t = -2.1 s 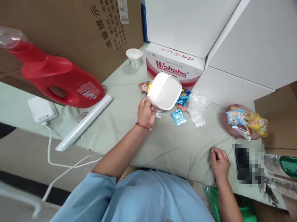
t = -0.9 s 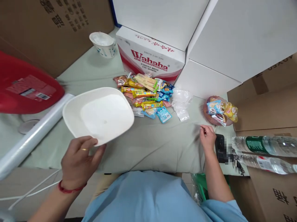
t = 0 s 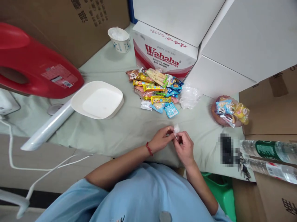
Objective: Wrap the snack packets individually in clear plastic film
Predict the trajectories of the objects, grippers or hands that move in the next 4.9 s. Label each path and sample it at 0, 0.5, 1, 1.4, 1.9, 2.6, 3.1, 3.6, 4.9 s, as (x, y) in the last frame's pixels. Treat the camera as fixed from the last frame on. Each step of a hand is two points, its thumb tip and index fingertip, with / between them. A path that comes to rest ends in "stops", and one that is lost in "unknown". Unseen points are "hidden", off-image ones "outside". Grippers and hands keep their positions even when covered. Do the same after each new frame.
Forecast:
clear plastic film sheet: (176, 130) (168, 129) (162, 120) (158, 123) (159, 126) (160, 131) (158, 134) (163, 129) (162, 138)
left hand: (177, 134)/(174, 135) (164, 129)/(161, 132) (155, 130)/(154, 130) (151, 128)/(151, 128) (155, 126)/(155, 128) (150, 126)/(149, 128) (148, 126)/(147, 126) (141, 123)/(137, 126) (140, 143)/(141, 131)
right hand: (175, 137)/(176, 138) (173, 129)/(174, 131) unknown

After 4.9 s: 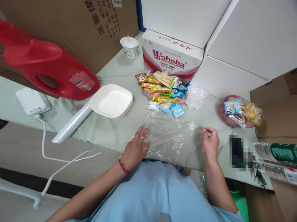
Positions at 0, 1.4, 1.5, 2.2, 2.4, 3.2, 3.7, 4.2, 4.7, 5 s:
clear plastic film sheet: (169, 137) (163, 138) (163, 138) (163, 138) (163, 138) (165, 130) (164, 131) (163, 132) (159, 131) (154, 130)
light blue snack packet: (164, 107) (174, 122) (167, 131) (163, 136) (163, 135) (163, 135) (163, 135) (163, 135) (158, 134) (157, 134)
left hand: (148, 141)/(149, 129) (150, 137)/(153, 127) (150, 137)/(153, 127) (146, 142)/(149, 130) (137, 153)/(147, 143) (147, 123)/(147, 122) (148, 124)/(144, 115) (146, 125)/(146, 124) (144, 124)/(149, 119) (142, 123)/(143, 122)
right hand: (203, 129)/(204, 129) (181, 125)/(183, 126) (176, 133)/(179, 131) (168, 145)/(164, 132) (176, 161)/(172, 149) (180, 123)/(178, 120) (168, 123)/(165, 123) (166, 126)/(166, 122) (165, 141)/(157, 139) (166, 140)/(157, 139)

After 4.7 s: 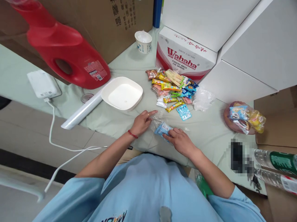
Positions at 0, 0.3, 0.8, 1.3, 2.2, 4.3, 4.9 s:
clear plastic film sheet: (164, 128) (161, 127) (163, 129) (162, 130) (166, 132) (246, 108) (246, 108)
light blue snack packet: (163, 131) (162, 131) (163, 129) (162, 131) (161, 130) (246, 108) (246, 108)
left hand: (151, 119)/(156, 115) (150, 119)/(151, 118) (151, 121)/(156, 121) (151, 127)/(149, 124) (162, 141)/(168, 137) (146, 136)/(150, 133) (146, 137)/(150, 134)
right hand: (170, 139)/(163, 136) (171, 138)/(162, 136) (169, 138)/(160, 137) (172, 138)/(164, 131) (176, 134)/(175, 135) unknown

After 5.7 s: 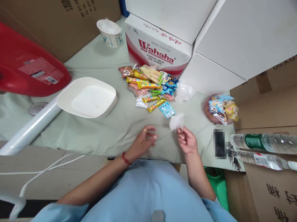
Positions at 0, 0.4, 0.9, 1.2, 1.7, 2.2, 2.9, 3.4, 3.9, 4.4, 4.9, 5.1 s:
clear plastic film sheet: (176, 122) (181, 124) (201, 132) (172, 136) (160, 132) (163, 131) (156, 135) (153, 133) (155, 132) (159, 132) (154, 126) (148, 126)
left hand: (156, 137)/(155, 130) (175, 124)/(172, 119) (190, 132)/(192, 116) (171, 129)/(168, 132) (154, 121)/(151, 129) (149, 123)/(151, 127) (150, 124)/(148, 132) (151, 126)/(153, 129) (143, 125)/(146, 126) (135, 123)/(138, 122) (131, 118)/(128, 112) (137, 128)/(132, 123)
right hand: (183, 129)/(184, 131) (196, 133)/(197, 135) (196, 139)/(196, 142) (178, 142)/(179, 147) (167, 132)/(167, 132) (171, 129)/(173, 130) (161, 133)/(162, 134) (159, 134)/(160, 134) (173, 132)/(174, 133) (192, 135)/(192, 135) (176, 142)/(172, 139) (162, 146)/(154, 144)

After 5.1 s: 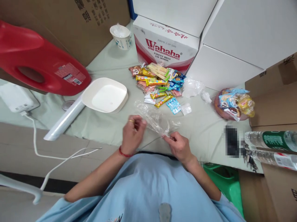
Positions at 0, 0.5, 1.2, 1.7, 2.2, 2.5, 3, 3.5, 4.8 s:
clear plastic film sheet: (156, 120) (149, 123) (151, 132) (161, 133) (155, 133) (159, 134) (162, 134) stops
green-edged beige snack packet: (159, 72) (159, 72) (159, 72) (159, 72) (159, 72) (159, 72) (159, 72) (157, 66) (155, 125)
left hand: (145, 121)/(141, 117) (154, 133)/(155, 134) (129, 133)/(122, 126) (158, 126)/(158, 129) (130, 115)/(128, 117) (142, 122)/(144, 118) (144, 124)/(145, 113) (144, 124)/(144, 114) (143, 126)/(143, 115)
right hand: (169, 140)/(162, 138) (166, 136)/(167, 126) (170, 133)/(170, 136) (170, 134)/(175, 120) (174, 118)/(173, 123) (174, 119)/(174, 126) (184, 107)/(186, 112) (161, 73)/(161, 67) (160, 127)/(158, 120)

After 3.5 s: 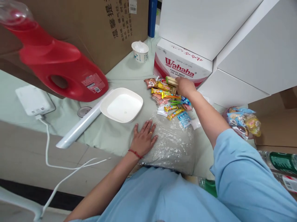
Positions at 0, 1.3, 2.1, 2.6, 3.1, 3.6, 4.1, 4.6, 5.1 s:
clear plastic film sheet: (169, 143) (169, 143) (169, 143) (167, 141) (169, 134) (169, 133) (170, 135) (171, 136) (175, 138)
green-edged beige snack packet: (173, 81) (170, 139) (168, 140) (174, 143) stops
left hand: (156, 136)/(157, 125) (155, 137)/(155, 126) (155, 137)/(156, 126) (143, 147)/(152, 139) (146, 140)/(147, 141) (141, 129)/(140, 124) (159, 136)/(158, 128) (159, 130)/(152, 119) (169, 129)/(162, 121)
right hand: (176, 87)/(176, 82) (173, 140)/(170, 132) (171, 144)/(168, 133) (182, 171)/(180, 159) (190, 151)/(188, 151) (183, 127)/(181, 122) (175, 122)/(174, 121) (175, 124)/(175, 126) (175, 124)/(175, 126)

